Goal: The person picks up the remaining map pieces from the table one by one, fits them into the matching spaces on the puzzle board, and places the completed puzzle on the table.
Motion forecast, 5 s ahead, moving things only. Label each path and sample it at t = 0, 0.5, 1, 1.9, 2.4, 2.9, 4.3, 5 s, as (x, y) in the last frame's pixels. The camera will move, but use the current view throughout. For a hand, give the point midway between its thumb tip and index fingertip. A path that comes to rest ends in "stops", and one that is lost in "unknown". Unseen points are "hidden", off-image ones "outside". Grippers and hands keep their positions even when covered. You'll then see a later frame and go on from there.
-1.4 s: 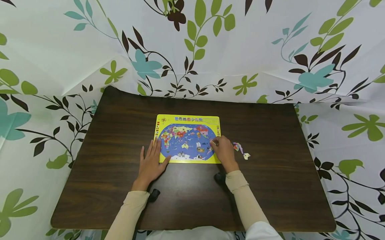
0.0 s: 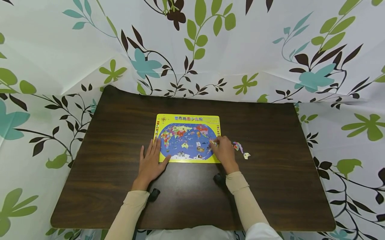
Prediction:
right hand: (211, 144) (210, 142) (210, 141) (211, 143) (210, 147) (210, 147) (213, 143) (241, 146)

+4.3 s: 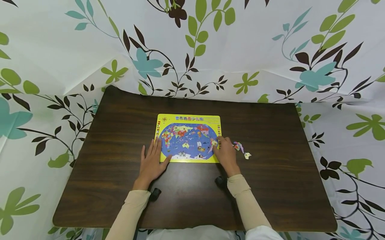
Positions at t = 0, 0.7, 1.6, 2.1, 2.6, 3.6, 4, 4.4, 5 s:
long pink and purple map piece: (241, 147) (240, 145) (238, 143) (232, 142) (215, 143) stops
right hand: (214, 143) (242, 146) (241, 146) (236, 142) (216, 146) (211, 144) (212, 144) (211, 146) (209, 147)

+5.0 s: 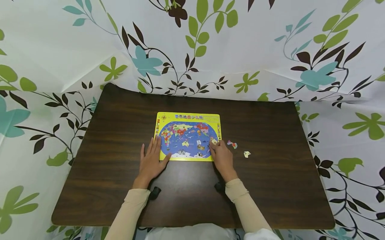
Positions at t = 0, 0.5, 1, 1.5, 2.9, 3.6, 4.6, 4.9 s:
right hand: (208, 146) (209, 147) (208, 146) (207, 146) (209, 151) (230, 146) stops

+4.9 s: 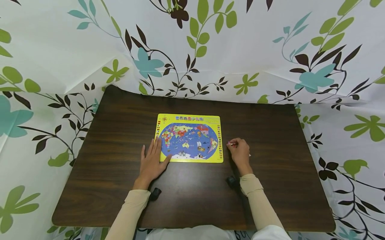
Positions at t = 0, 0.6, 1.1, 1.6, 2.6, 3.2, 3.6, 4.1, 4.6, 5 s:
small purple map piece: (232, 143) (213, 127) (169, 137) (166, 142) (173, 138) (174, 134) stops
red and teal map piece: (234, 148) (234, 148) (234, 148) (234, 148) (234, 148) (234, 148) (236, 146) (236, 145) (204, 133) (176, 134)
right hand: (229, 145) (210, 128) (165, 141) (162, 144) (169, 141) (240, 145) (237, 146) (236, 145) (204, 133) (173, 135)

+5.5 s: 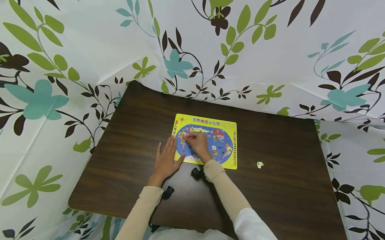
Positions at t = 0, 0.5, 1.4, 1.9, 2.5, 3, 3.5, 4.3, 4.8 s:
pale yellow Australia map piece: (260, 165) (260, 165) (260, 165) (261, 162) (263, 161) (259, 160) (244, 151) (207, 145) (204, 146)
right hand: (183, 139) (180, 140) (221, 134) (262, 156) (263, 163) (260, 160) (244, 151) (206, 146) (202, 147)

